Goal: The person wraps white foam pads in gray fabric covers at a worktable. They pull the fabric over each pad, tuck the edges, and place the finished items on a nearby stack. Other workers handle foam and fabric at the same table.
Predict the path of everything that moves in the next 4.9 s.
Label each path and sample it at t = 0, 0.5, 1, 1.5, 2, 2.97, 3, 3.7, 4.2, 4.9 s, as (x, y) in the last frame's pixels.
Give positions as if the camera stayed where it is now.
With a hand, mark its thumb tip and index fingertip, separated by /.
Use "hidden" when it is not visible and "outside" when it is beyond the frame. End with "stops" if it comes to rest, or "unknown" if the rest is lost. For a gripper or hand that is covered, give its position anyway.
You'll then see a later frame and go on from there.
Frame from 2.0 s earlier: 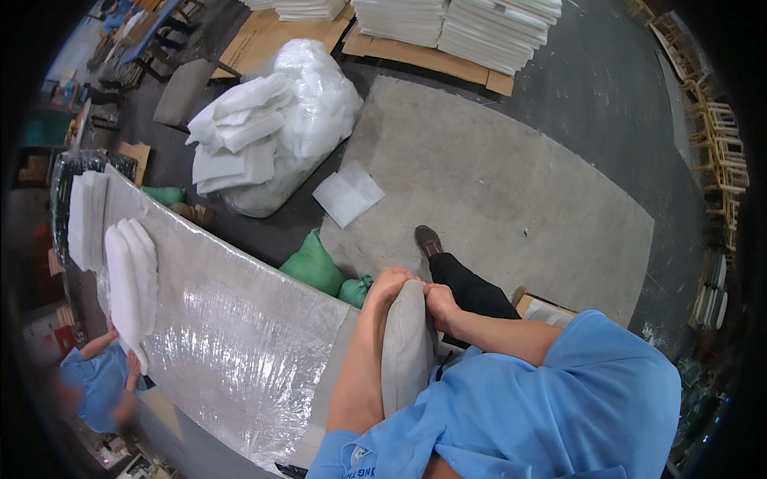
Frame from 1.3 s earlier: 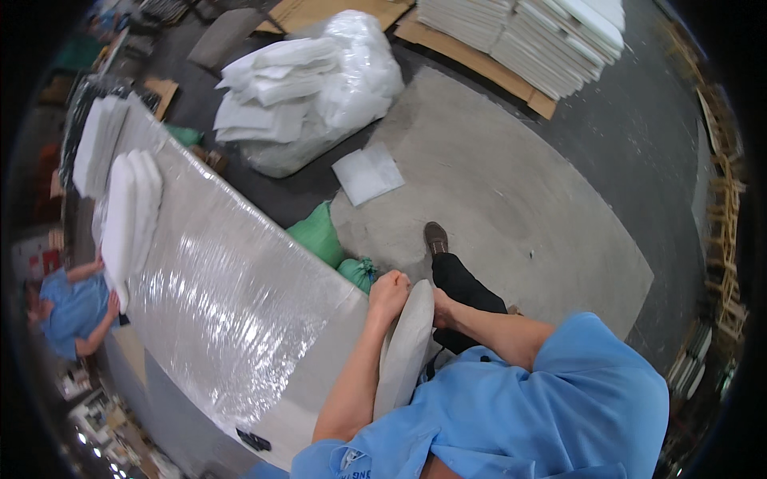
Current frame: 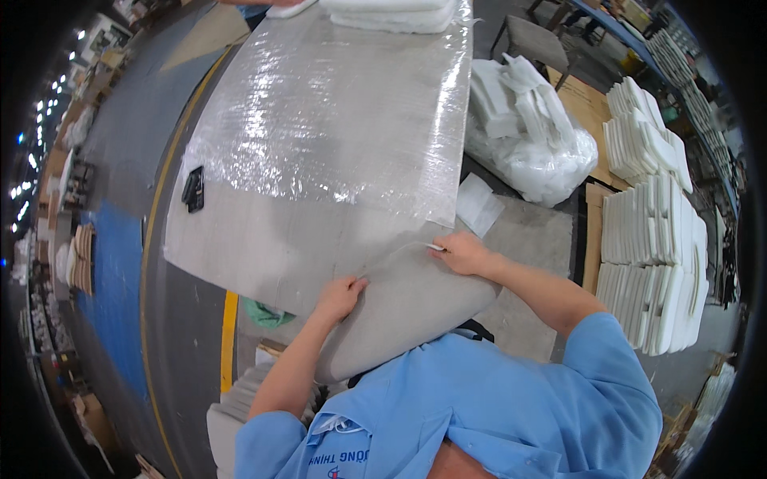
gray fabric-covered foam pad: (401, 308) (403, 305) (407, 306) (405, 237) (358, 281) (410, 335) (412, 336) (408, 323) (400, 320) (400, 317)
left hand: (369, 278)/(360, 282) (354, 278)/(346, 288) (339, 282)/(330, 286) (327, 297)/(326, 286) (260, 261)/(279, 250) (387, 291)/(370, 290) (386, 287)/(369, 287) (363, 274)/(354, 282) (336, 295)/(328, 305) (318, 353)/(324, 359)
right hand: (429, 251)/(439, 251) (429, 242)/(442, 242) (432, 234)/(441, 233) (482, 201)/(488, 181) (433, 299)/(409, 255) (394, 279)/(383, 274) (392, 280)/(381, 274) (373, 268)/(383, 262) (387, 259)/(390, 252) (448, 258)/(469, 259)

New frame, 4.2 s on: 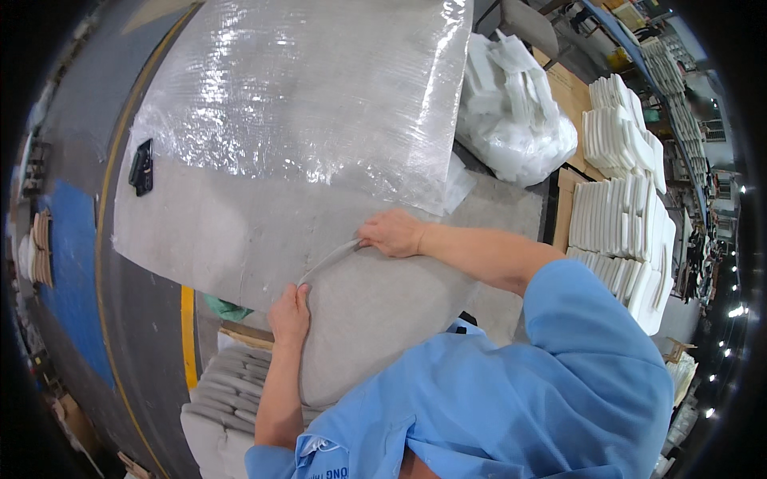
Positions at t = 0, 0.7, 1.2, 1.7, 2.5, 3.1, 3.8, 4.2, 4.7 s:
gray fabric-covered foam pad: (378, 314) (378, 311) (380, 310) (332, 256) (332, 244) (351, 219) (357, 231) (387, 210) (385, 223)
left hand: (304, 287)/(296, 298) (291, 354)/(295, 356) (286, 323)/(297, 332) (198, 241)/(225, 240) (209, 157)/(243, 122) (243, 130)/(273, 104) (307, 75)/(329, 84) (329, 151)/(358, 149) (354, 156)/(383, 160)
right hand: (361, 247)/(364, 238) (431, 247)/(451, 246) (415, 234)/(429, 240) (435, 228)/(432, 216) (322, 185)/(311, 161) (272, 128)/(268, 123) (300, 144)/(292, 138) (342, 116)/(336, 117) (350, 130)/(340, 123)

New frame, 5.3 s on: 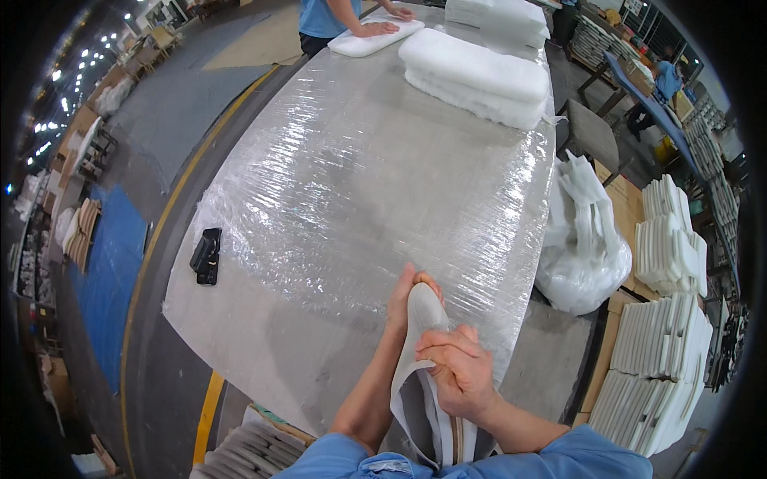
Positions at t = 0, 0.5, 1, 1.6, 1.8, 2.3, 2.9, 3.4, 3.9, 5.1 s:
gray fabric-covered foam pad: (434, 381) (394, 381) (388, 393) (435, 388) (439, 391) (439, 395) (432, 377) (418, 409) (430, 416) outside
left hand: (404, 263)/(430, 288) (290, 321)/(322, 317) outside/(319, 464) (458, 358)/(447, 314) (476, 318)/(483, 293) (467, 320)/(469, 305) (339, 427)/(352, 414) (308, 460)/(329, 457) (349, 458)/(346, 440) outside
right hand: (430, 359)/(424, 358) (484, 389)/(479, 369) (517, 333)/(484, 330) (480, 341)/(487, 315) (492, 339)/(492, 336) (481, 349)/(482, 343) (525, 312)/(513, 310) (514, 355)/(495, 363) (503, 373)/(494, 355) outside/(377, 454)

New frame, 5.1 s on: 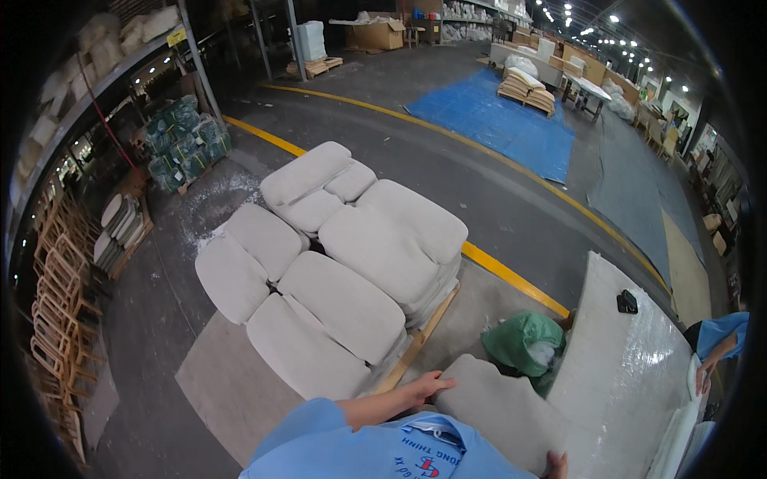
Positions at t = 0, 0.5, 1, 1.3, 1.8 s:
gray fabric-covered foam pad: (503, 413) (461, 299) (344, 190) stops
left hand: (462, 380)/(454, 376) (416, 331)/(411, 323) (332, 257)/(318, 257) (398, 328)/(396, 326) (437, 285)/(433, 277)
right hand: (561, 441)/(556, 434) (499, 301)/(495, 295) (403, 215)/(408, 216) (472, 325)/(471, 330) (547, 327)/(545, 327)

